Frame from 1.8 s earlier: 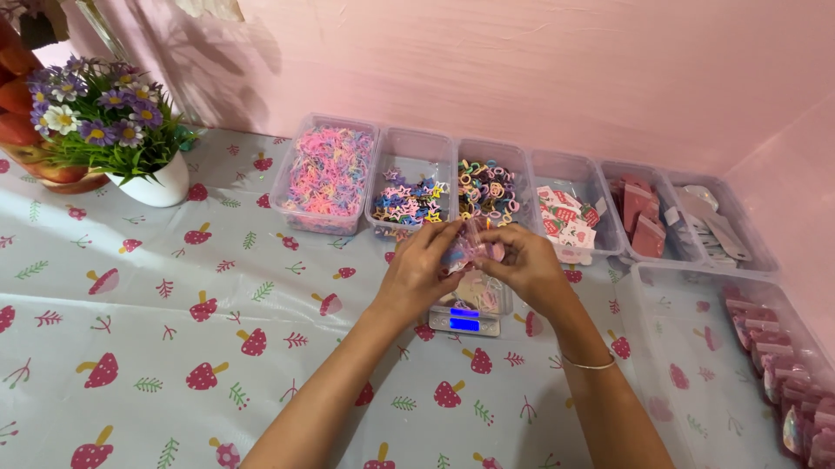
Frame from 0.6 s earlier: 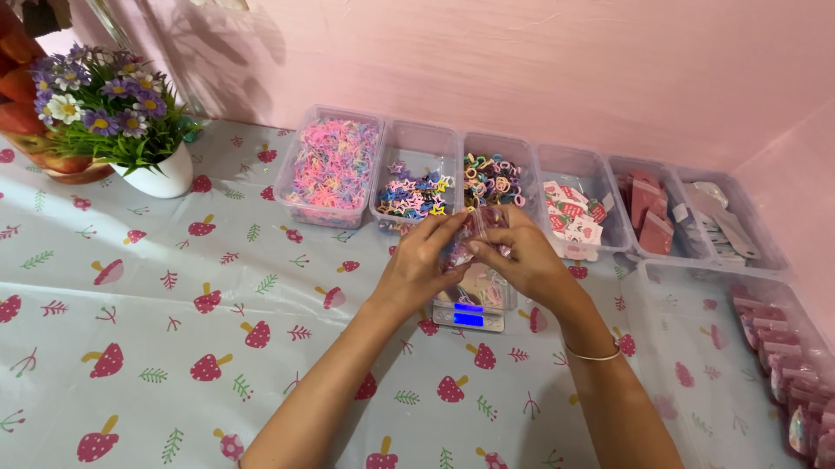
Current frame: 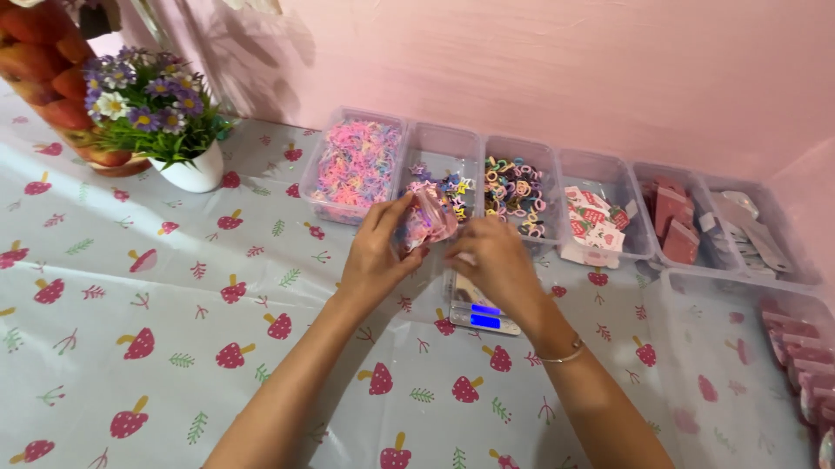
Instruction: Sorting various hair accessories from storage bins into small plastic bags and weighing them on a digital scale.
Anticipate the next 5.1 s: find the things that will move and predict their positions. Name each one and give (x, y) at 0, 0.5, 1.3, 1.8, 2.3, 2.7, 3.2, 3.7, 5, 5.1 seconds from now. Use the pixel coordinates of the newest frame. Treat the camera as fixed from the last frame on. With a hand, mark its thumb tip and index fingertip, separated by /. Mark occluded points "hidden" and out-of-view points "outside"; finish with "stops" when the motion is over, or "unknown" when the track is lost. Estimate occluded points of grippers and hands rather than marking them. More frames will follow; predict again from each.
pink holographic zip pouch with hair accessories: (427, 221) (387, 241) (453, 248) (486, 246) (485, 244) (491, 250) stops
left hand: (419, 249)/(411, 196) (386, 267)/(370, 218) (445, 276)/(440, 228) (477, 270)/(478, 223) (475, 265)/(474, 218) (481, 274)/(480, 226) (492, 276)/(482, 227) (492, 267)/(480, 228) stops
right hand: (449, 268)/(450, 262) (407, 261)/(402, 256) (512, 257)/(509, 248) (505, 267)/(503, 255) (511, 267)/(514, 252) (511, 261)/(508, 258) (508, 267)/(495, 252) (506, 269)/(498, 256) (528, 255)/(486, 257) (530, 255)/(487, 248)

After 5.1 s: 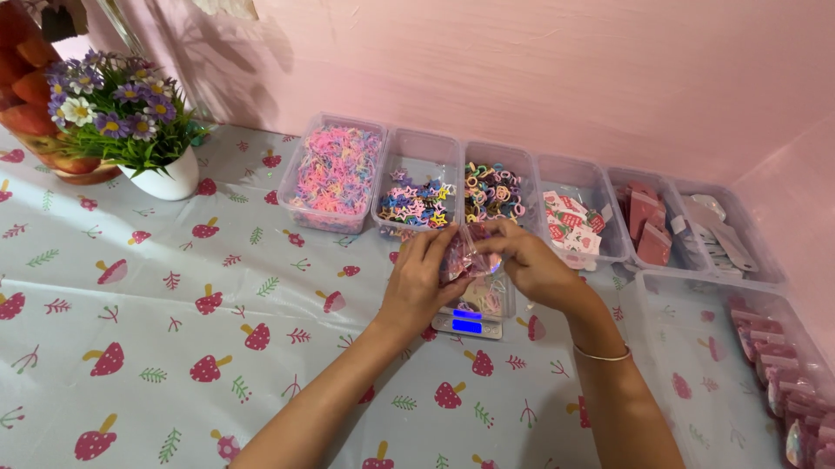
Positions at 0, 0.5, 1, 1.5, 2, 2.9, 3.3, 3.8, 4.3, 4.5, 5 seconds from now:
pink holographic zip pouch with hair accessories: (468, 255) (455, 248) (456, 246) (455, 243) stops
bunch of small colorful hair ties: (484, 298) (484, 298) (473, 295) (472, 294) (472, 290) (466, 289) (467, 285) (461, 283) (467, 287) stops
left hand: (468, 277)/(454, 229) (452, 268)/(440, 225) (458, 272)/(439, 223) (461, 270)/(439, 217) (453, 262)/(439, 221) (452, 262)/(438, 217) stops
right hand: (508, 259)/(465, 253) (504, 280)/(490, 272) (465, 293)/(466, 286) (467, 290)/(467, 285) (493, 289)/(477, 274) (468, 301)/(466, 271) (480, 313)/(471, 278) (464, 304)/(459, 274) (491, 289)/(481, 264) (503, 296)/(485, 276) (500, 281)/(493, 270)

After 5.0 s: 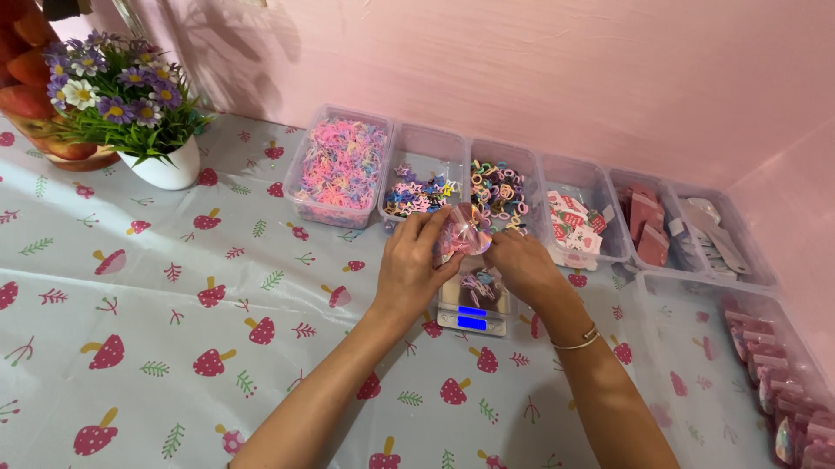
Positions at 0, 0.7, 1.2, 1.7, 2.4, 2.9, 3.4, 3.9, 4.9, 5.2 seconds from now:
pink holographic zip pouch with hair accessories: (463, 234) (464, 234) (468, 239) (468, 244) (463, 250) (463, 258) (467, 255) (468, 249) stops
bunch of small colorful hair ties: (480, 281) (475, 278) (476, 282) (482, 280) (481, 283) (483, 278) (477, 248) hidden hidden hidden
left hand: (460, 258)/(448, 210) (462, 256)/(449, 209) (466, 265)/(452, 214) (470, 275)/(457, 215) (461, 275)/(455, 227) (461, 275)/(459, 236) (463, 274)/(459, 235) (468, 272)/(455, 226) stops
right hand: (504, 278)/(496, 268) (471, 306)/(469, 265) (474, 294)/(468, 278) (469, 299)/(472, 274) (477, 297)/(474, 283) (479, 282)/(481, 278) (479, 255)/(477, 242) (480, 249)/(476, 230) (517, 250)/(509, 240) (499, 264)/(495, 248)

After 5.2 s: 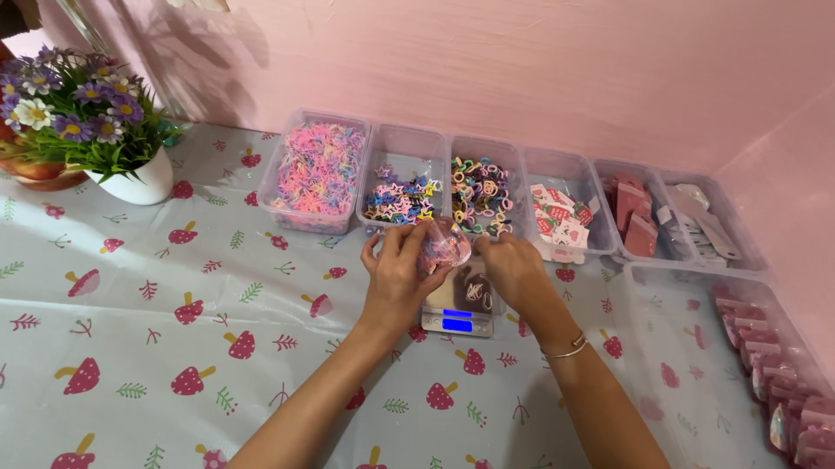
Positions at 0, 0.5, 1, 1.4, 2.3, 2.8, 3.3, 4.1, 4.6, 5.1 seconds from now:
left hand: (451, 270)/(428, 226) (450, 269)/(427, 223) (449, 270)/(427, 224) (449, 269)/(426, 223) (442, 274)/(433, 236) (449, 276)/(429, 232) (455, 275)/(431, 231) (453, 268)/(428, 225) (454, 269)/(423, 225) (467, 275)/(437, 232)
right hand: (486, 262)/(480, 246) (476, 275)/(472, 268) (482, 296)/(477, 284) (471, 291)/(463, 280) (482, 280)/(479, 272) (453, 252)/(448, 234) (450, 246)/(442, 217) (474, 283)/(479, 279) (470, 271)/(475, 264) (459, 248)/(460, 265)

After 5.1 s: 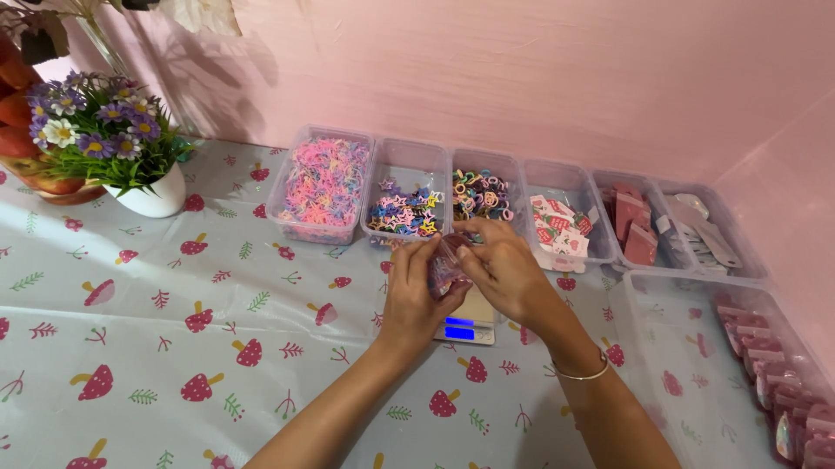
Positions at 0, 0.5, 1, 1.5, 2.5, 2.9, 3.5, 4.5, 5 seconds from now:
pink holographic zip pouch with hair accessories: (449, 266) (464, 283) (482, 310) (497, 327) (551, 345) (616, 366) (659, 387) (678, 398) (677, 398)
left hand: (468, 282)/(438, 240) (480, 297)/(448, 252) (496, 326)/(464, 282) (505, 343)/(479, 297) (552, 337)/(543, 304) (614, 341)/(606, 335) (675, 372)/(663, 351) (690, 376)/(674, 357) (690, 375)/(673, 359)
right hand: (459, 255)/(461, 272) (473, 291)/(472, 277) (478, 323)/(487, 312) (497, 344)/(496, 334) (564, 344)/(557, 328) (631, 366)/(626, 351) (688, 386)/(692, 377) (697, 406)/(696, 391) (703, 406)/(699, 398)

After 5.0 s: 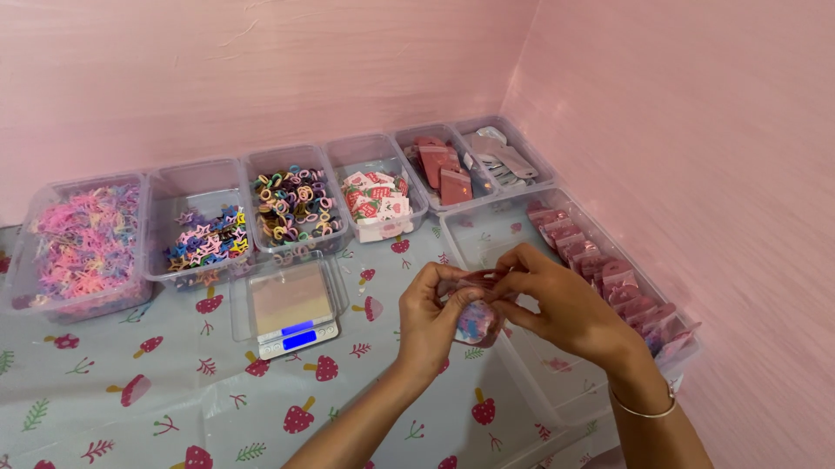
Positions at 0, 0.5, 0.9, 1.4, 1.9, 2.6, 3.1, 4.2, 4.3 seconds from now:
pink holographic zip pouch with hair accessories: (478, 311) (483, 305) (491, 315) (625, 257) (606, 211) (577, 231) (577, 230) hidden hidden
flat empty pink zip pouch: (455, 186) (455, 186) (455, 186) (455, 186) (455, 186) (455, 186) (455, 186) (447, 167) (452, 168)
left hand: (480, 287)/(469, 279) (485, 291)/(470, 281) (490, 303)/(472, 283) (472, 308)/(455, 282) (435, 303)/(432, 291) (425, 300)/(424, 291) (424, 297)/(422, 288) stops
right hand: (497, 308)/(494, 303) (496, 290)/(495, 270) (501, 301)/(495, 288) (642, 249)/(641, 230) (625, 193)/(611, 194) (585, 224)/(579, 221) (585, 220)/(578, 220) (454, 170)/(459, 168) (471, 170)/(468, 165)

